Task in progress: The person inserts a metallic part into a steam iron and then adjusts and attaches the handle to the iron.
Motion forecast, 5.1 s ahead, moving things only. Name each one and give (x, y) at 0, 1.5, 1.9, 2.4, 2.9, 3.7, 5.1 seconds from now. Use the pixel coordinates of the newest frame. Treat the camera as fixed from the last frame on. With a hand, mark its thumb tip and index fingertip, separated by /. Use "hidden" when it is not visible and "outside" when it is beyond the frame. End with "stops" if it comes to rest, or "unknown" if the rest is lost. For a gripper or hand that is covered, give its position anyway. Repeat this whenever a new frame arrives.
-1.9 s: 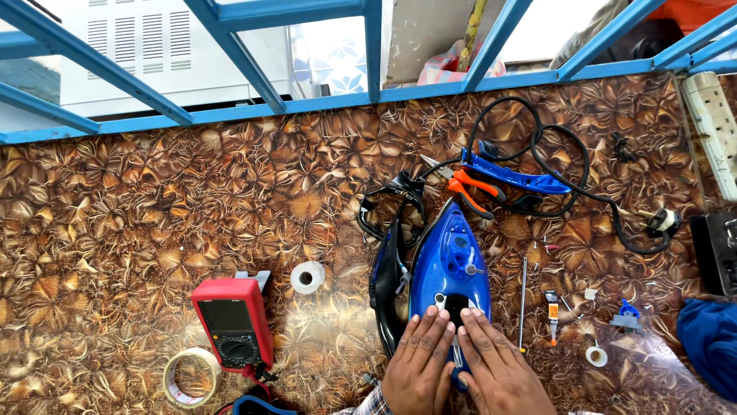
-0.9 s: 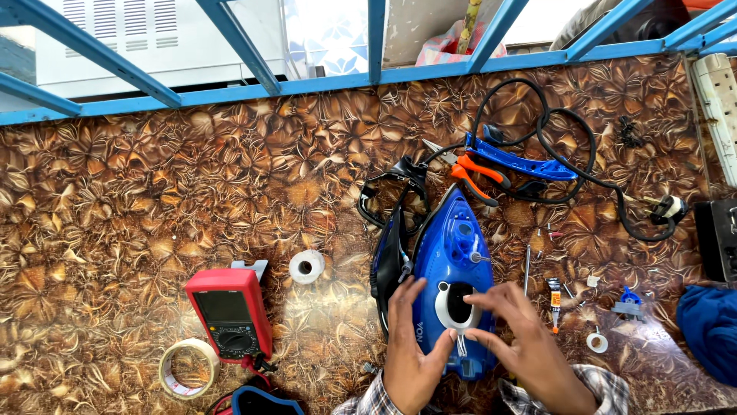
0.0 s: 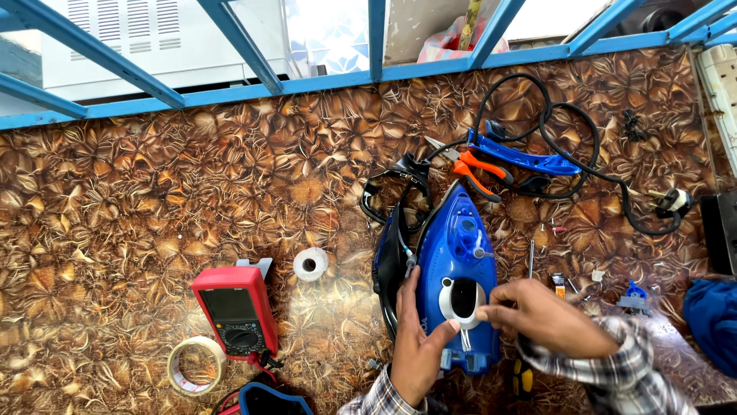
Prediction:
left hand: (455, 319)/(417, 267) (418, 324)/(428, 303) (421, 326)/(410, 294) (421, 328)/(413, 296) (437, 344)/(428, 301) (443, 345)/(436, 304) (455, 358)/(440, 298)
right hand: (478, 315)/(498, 329) (457, 347)/(452, 329) (449, 350)/(443, 333) (446, 352)/(441, 332) (455, 355)/(445, 325) (458, 345)/(469, 336) (460, 336)/(468, 333)

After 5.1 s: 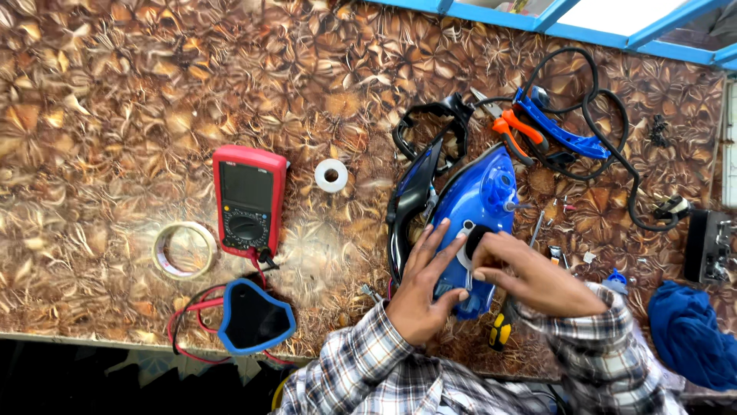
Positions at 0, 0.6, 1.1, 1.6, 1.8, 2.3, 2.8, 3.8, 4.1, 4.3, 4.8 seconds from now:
left hand: (464, 293)/(464, 235) (462, 295)/(463, 241) (461, 297)/(462, 242) (458, 296)/(457, 243) (455, 296)/(457, 243) (454, 297)/(455, 243) (454, 296)/(456, 242) (464, 299)/(467, 247) (467, 295)/(469, 247) (469, 289)/(470, 245) (486, 291)/(474, 244)
right hand: (473, 275)/(478, 276) (467, 279)/(475, 286) (469, 284)/(476, 291) (465, 295)/(466, 285) (467, 290)/(472, 287) (470, 302)/(469, 284) (462, 297)/(466, 294) (473, 310)/(465, 294) (476, 305)/(468, 294) (475, 303)/(469, 287) (582, 266)/(554, 286)

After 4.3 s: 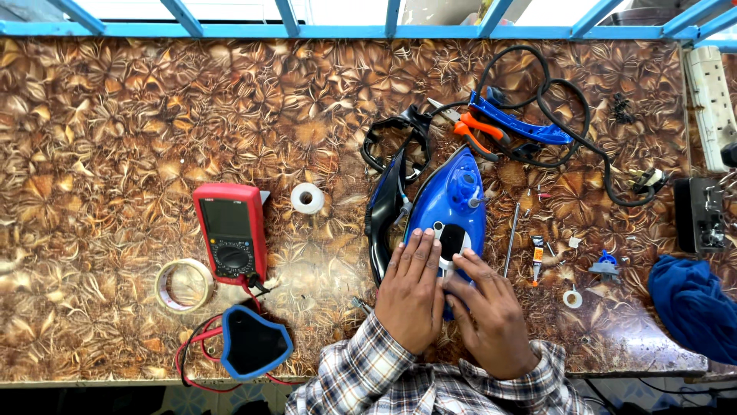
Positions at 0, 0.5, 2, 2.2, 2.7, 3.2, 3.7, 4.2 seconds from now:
left hand: (442, 283)/(440, 241) (461, 284)/(444, 240) (462, 283)/(437, 231) (455, 273)/(437, 230) (443, 243)/(424, 213) (448, 240)/(424, 203) (447, 241)/(423, 206) (448, 254)/(426, 204)
right hand: (452, 297)/(445, 282) (535, 244)/(519, 269) (467, 215)/(473, 248) (465, 214)/(471, 247) (472, 246)/(495, 210) (475, 245)/(492, 210) (460, 260)/(493, 210) (460, 259)/(494, 206)

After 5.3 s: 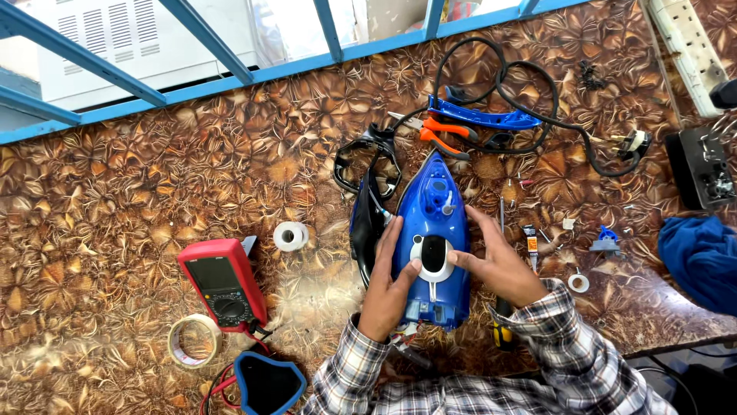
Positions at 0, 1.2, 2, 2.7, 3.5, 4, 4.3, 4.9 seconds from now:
left hand: (417, 260)/(400, 215) (416, 289)/(417, 262) (438, 332)/(435, 306) (439, 331)/(435, 306) (407, 304)/(400, 284) (370, 262)/(344, 232) (357, 268)/(338, 241) (217, 340)/(229, 322)
right hand: (445, 257)/(467, 205) (442, 288)/(447, 251) (437, 287)/(449, 254) (466, 293)/(460, 265) (486, 324)/(480, 298) (547, 313)/(548, 297) (571, 305)/(575, 294) (593, 259)/(611, 231)

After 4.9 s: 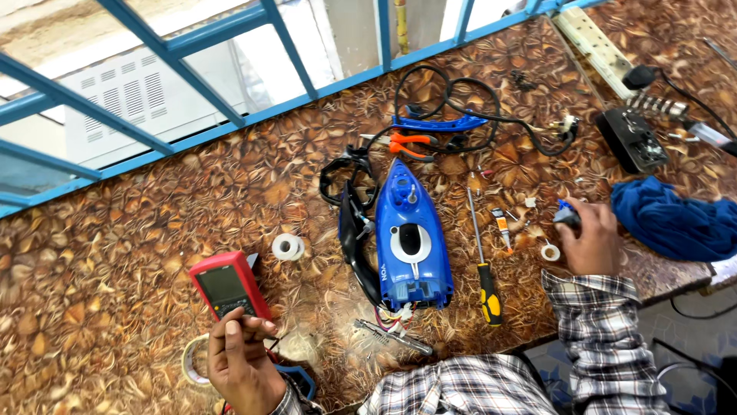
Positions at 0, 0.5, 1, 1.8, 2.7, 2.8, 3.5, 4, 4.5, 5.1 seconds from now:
small blue and grey plastic part: (565, 214) (548, 209) (494, 235) (466, 242) (459, 236) stops
small metal coil spring: (375, 335) (375, 335) (375, 335) (358, 328) hidden hidden (440, 212) (415, 253) (411, 258) (422, 215)
left hand: (228, 327)/(238, 313) (221, 350)/(231, 337) (352, 335)/(359, 314) (354, 329)/(355, 324) (391, 319)/(386, 309) (397, 314)/(399, 301) (364, 232)/(370, 227) (386, 235)/(387, 231) (389, 233)/(395, 231) (358, 226)/(360, 215)
right hand: (560, 227)/(569, 200) (559, 212)/(561, 206) (509, 241)/(502, 229) (476, 252)/(474, 234) (390, 326)/(384, 318) (397, 316)/(399, 315) (411, 204)/(408, 192) (400, 240)/(391, 215) (409, 238)/(400, 226) (420, 194)/(419, 188)

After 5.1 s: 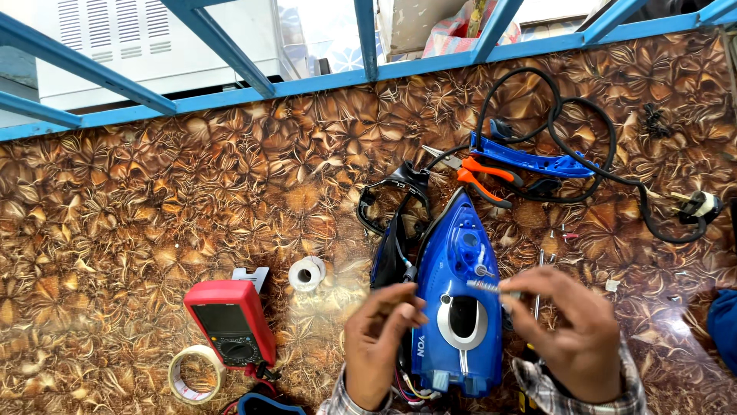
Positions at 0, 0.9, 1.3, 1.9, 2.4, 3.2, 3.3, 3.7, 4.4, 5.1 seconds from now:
small metal coil spring: (484, 286) (468, 264) (469, 268) (476, 261) (464, 269) (458, 269) (465, 264) (498, 240) (477, 245) (470, 250)
left hand: (410, 308)/(415, 289) (369, 298)/(376, 286) (367, 300)/(374, 288) (371, 306)/(379, 292) (392, 301)/(397, 286) (371, 295)/(379, 284) (371, 293)/(378, 282) (379, 282)/(389, 275) (380, 280)/(389, 272) (369, 286)/(380, 279)
right hand: (510, 301)/(508, 288) (462, 267)/(468, 257) (464, 274)/(467, 263) (474, 272)/(467, 244) (464, 278)/(457, 268) (452, 289)/(454, 257) (454, 280)/(456, 271) (505, 255)/(502, 230) (479, 260)/(470, 239) (479, 263)/(466, 253)

